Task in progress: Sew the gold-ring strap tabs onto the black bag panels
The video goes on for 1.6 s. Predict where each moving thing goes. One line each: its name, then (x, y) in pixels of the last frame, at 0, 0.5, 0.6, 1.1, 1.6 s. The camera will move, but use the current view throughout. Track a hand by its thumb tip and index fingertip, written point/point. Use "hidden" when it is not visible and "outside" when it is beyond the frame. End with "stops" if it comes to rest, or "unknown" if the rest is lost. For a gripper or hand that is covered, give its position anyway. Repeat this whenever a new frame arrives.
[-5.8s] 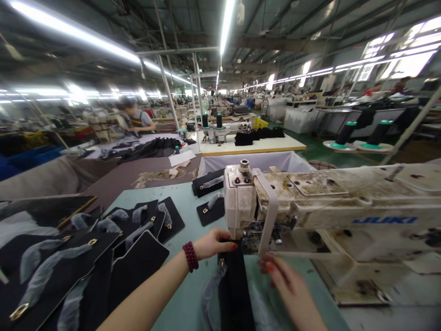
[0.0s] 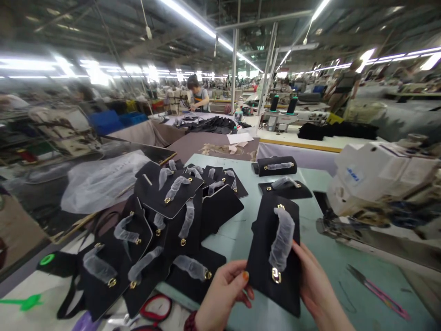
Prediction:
black bag panel with wrapped handle and gold rings: (277, 253) (260, 234) (260, 233) (264, 238) (280, 248)
left hand: (251, 273)/(254, 266) (229, 243)/(234, 241) (229, 241)/(234, 239) (231, 243)/(234, 240) (251, 291)/(249, 249)
right hand: (288, 239)/(285, 235) (270, 227)/(270, 227) (270, 226)/(270, 225) (275, 230)/(268, 232) (286, 230)/(286, 253)

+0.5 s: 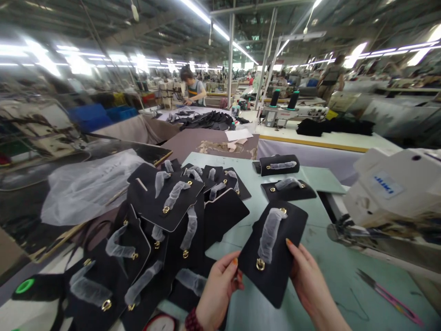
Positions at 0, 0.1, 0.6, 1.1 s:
black bag panel with wrapped handle and gold rings: (273, 248) (273, 247) (276, 251) (299, 267)
left hand: (240, 261)/(243, 255) (240, 258)/(243, 253) (242, 259)/(242, 253) (267, 315)/(261, 265)
right hand: (285, 241)/(281, 238) (284, 239)/(281, 235) (290, 244)/(280, 242) (306, 247)/(304, 271)

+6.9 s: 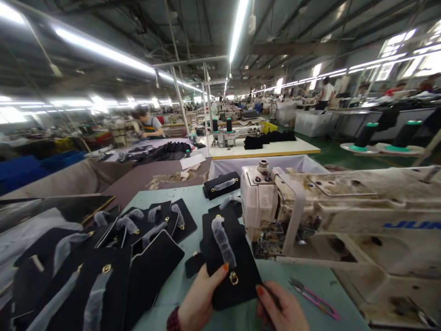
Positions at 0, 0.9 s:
black bag panel with wrapped handle and gold rings: (229, 257) (234, 234)
left hand: (229, 265)/(231, 257) (237, 235)/(239, 231)

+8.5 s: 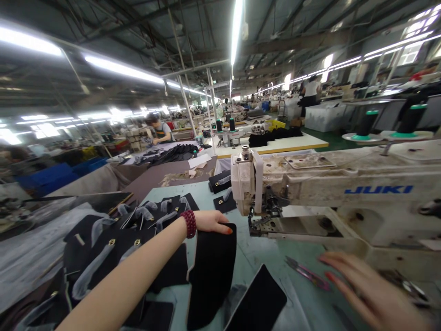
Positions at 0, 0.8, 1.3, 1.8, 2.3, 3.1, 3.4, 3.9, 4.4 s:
long black notched bag panel: (212, 274) (211, 284) (211, 283) (210, 280) (210, 281) (212, 277) (216, 273) (215, 273) (218, 277)
pink thread snips: (307, 274) (261, 257) (251, 252) (242, 251) (248, 250) (244, 247) (246, 244) (252, 242) (248, 245)
left hand: (233, 237)/(225, 239) (227, 252)/(226, 251) (227, 253)/(225, 250) (226, 253)/(223, 249) (227, 254)/(224, 250) (233, 236)/(223, 243) (235, 228)/(226, 232) (236, 230)/(227, 232) (238, 236)/(229, 237)

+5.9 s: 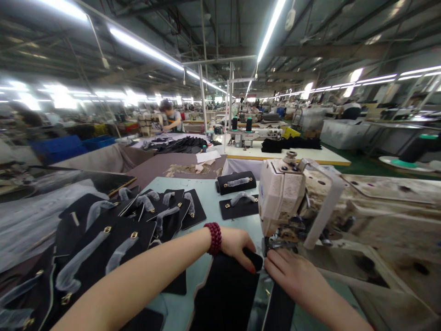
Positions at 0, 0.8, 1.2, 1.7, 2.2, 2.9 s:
long black notched bag panel: (229, 292) (226, 284) (226, 284) (227, 285) (229, 288) (193, 315)
pink thread snips: hidden (276, 263) (271, 273) (263, 264) (264, 263) (262, 268)
left hand: (255, 276)/(246, 266) (253, 272)/(243, 267) (250, 269)/(243, 268) (250, 270)/(244, 269) (250, 274)/(238, 269) (195, 297)/(199, 297)
right hand: (281, 266)/(268, 267) (276, 267)/(271, 257) (271, 278)/(267, 272) (264, 267)/(262, 264) (275, 266)/(258, 259) (277, 272)/(259, 261)

